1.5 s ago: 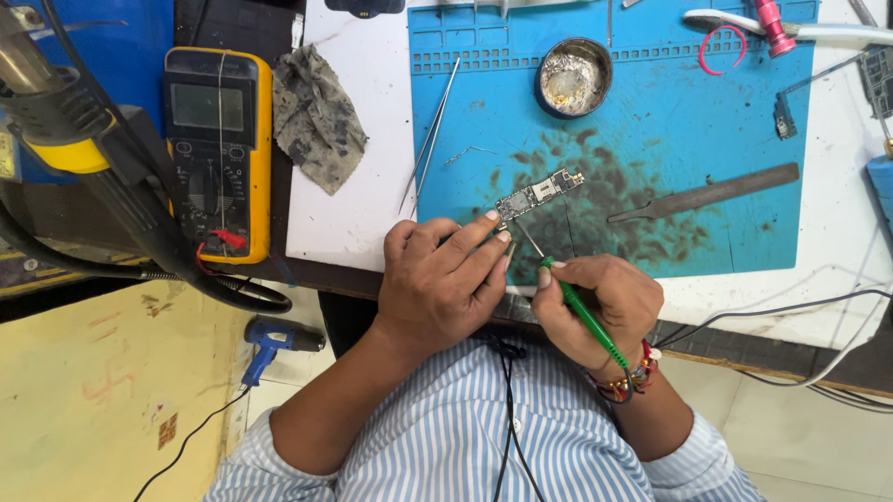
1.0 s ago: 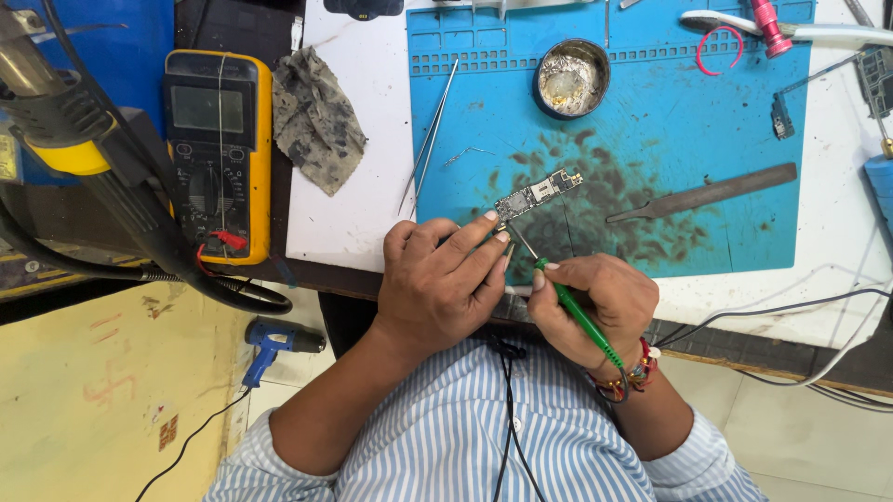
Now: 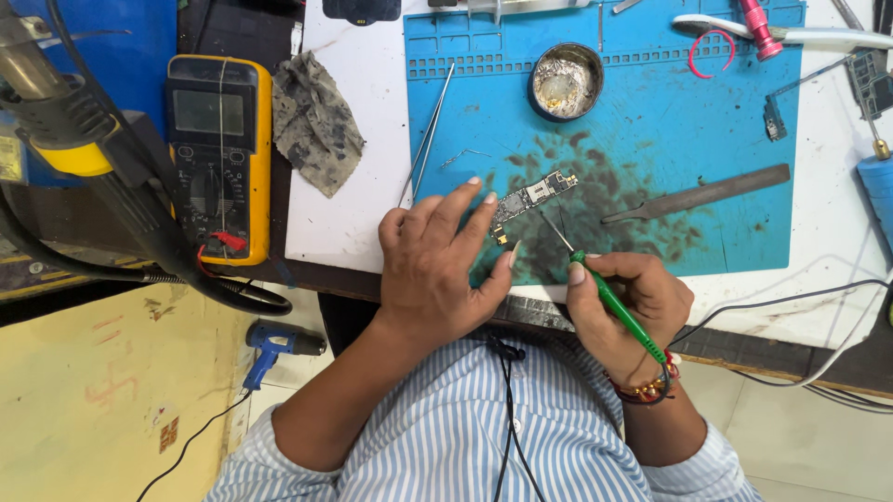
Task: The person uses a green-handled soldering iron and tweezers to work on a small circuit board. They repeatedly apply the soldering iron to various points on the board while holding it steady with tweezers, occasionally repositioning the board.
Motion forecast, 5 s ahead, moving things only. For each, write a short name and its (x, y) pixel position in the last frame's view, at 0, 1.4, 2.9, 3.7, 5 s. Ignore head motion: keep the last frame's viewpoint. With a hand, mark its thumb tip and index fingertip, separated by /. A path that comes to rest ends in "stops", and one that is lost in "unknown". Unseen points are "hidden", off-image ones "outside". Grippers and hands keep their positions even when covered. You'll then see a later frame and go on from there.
green-handled soldering iron: (603, 289) (583, 296) (584, 292) (588, 289) (609, 280)
right hand: (578, 265)/(595, 259) (554, 274)/(571, 270) (556, 270)/(574, 268) (562, 264)/(580, 263) (588, 264)/(600, 248)

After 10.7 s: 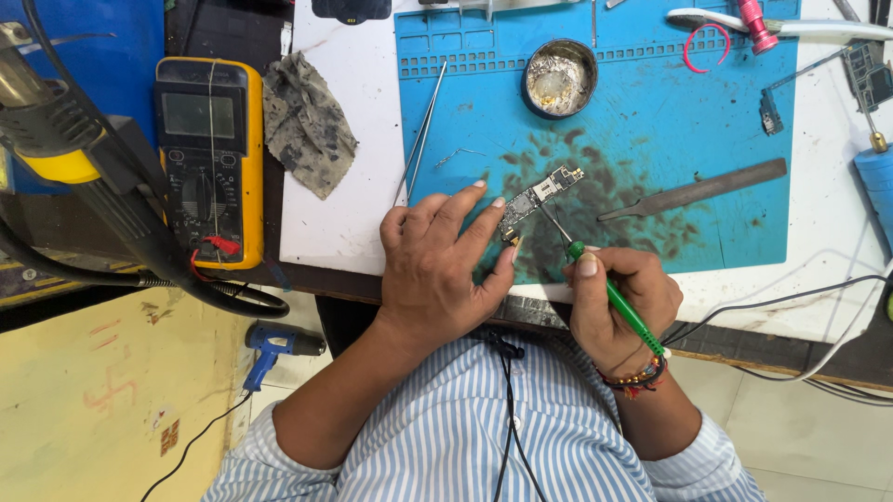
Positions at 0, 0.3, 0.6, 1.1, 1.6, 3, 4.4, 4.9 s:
green-handled soldering iron: (604, 282) (598, 281) (584, 293) (586, 295) (586, 292) (590, 290) (600, 286) (621, 247)
small circuit board: (536, 195) (535, 195) (536, 194) (536, 193) (537, 195) (537, 195) (537, 202) (529, 228)
left hand: (508, 256)/(496, 203) (508, 254)/(497, 202) (509, 253)/(496, 202) (510, 255)/(495, 201) (510, 255)/(496, 203) (510, 256)/(496, 202) (505, 252)/(498, 200) (490, 225)/(512, 179)
right hand: (588, 255)/(597, 255) (581, 259)/(589, 252) (566, 274)/(581, 264) (563, 276)/(579, 270) (564, 272)/(579, 267) (570, 268)/(584, 264) (581, 263)/(594, 257) (601, 228)/(616, 214)

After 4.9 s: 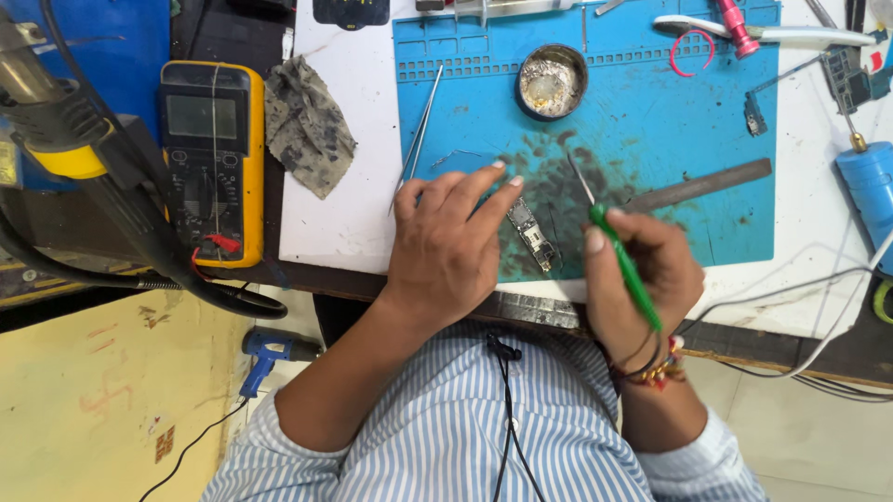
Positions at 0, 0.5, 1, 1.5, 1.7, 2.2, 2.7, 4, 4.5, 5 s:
green-handled soldering iron: (618, 248) (621, 152) (631, 157) (606, 278) (599, 283) (596, 282) (594, 284) (589, 282) (585, 286) (583, 288)
left hand: (491, 226)/(513, 182) (511, 258)/(501, 222) stops
right hand: (599, 230)/(613, 217) (592, 129)/(599, 127) (606, 134)/(612, 135) (581, 257)/(594, 247) (575, 259)/(588, 255) (571, 257)/(585, 255) (568, 260)/(582, 258) (567, 258)/(577, 253) (562, 261)/(575, 265) (561, 261)/(575, 266)

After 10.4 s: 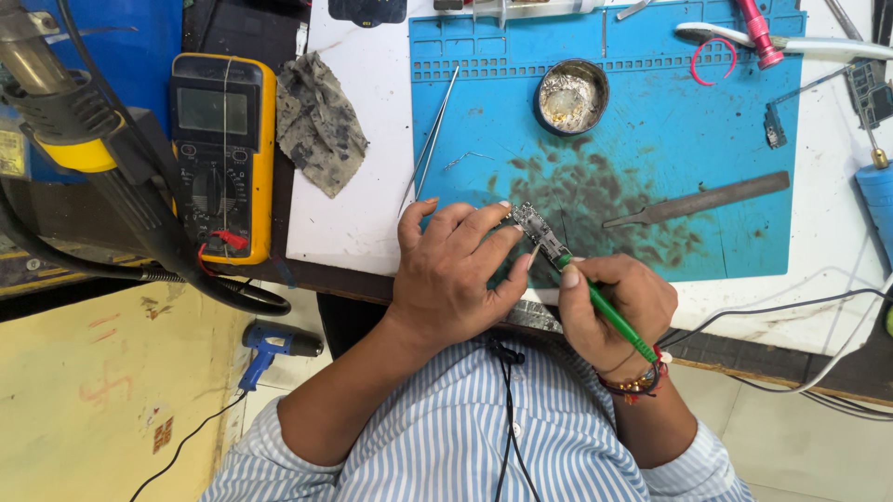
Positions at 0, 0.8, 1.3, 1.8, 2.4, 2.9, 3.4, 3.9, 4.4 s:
green-handled soldering iron: (593, 294) (607, 294) (580, 273) (585, 283) (602, 272) (593, 281) (588, 274) (585, 266) (583, 268)
metal tweezers: (433, 135) (433, 135) (433, 135) (440, 142) (410, 79) (453, 117) (489, 113) (501, 108) (483, 109)
left hand: (524, 262)/(512, 231) (523, 264)/(511, 235) (515, 276)/(511, 242) (439, 190)/(416, 171) (409, 152)/(393, 99) (489, 155)/(486, 127) (521, 133)/(516, 107) (532, 122)/(533, 107) (520, 121)/(515, 108)
right hand: (570, 265)/(583, 270) (586, 265)/(594, 261) (548, 279)/(566, 245) (548, 278)/(576, 246) (560, 274)/(591, 240) (555, 278)/(586, 243) (550, 276)/(579, 243) (547, 271)/(577, 237) (546, 274)/(573, 238)

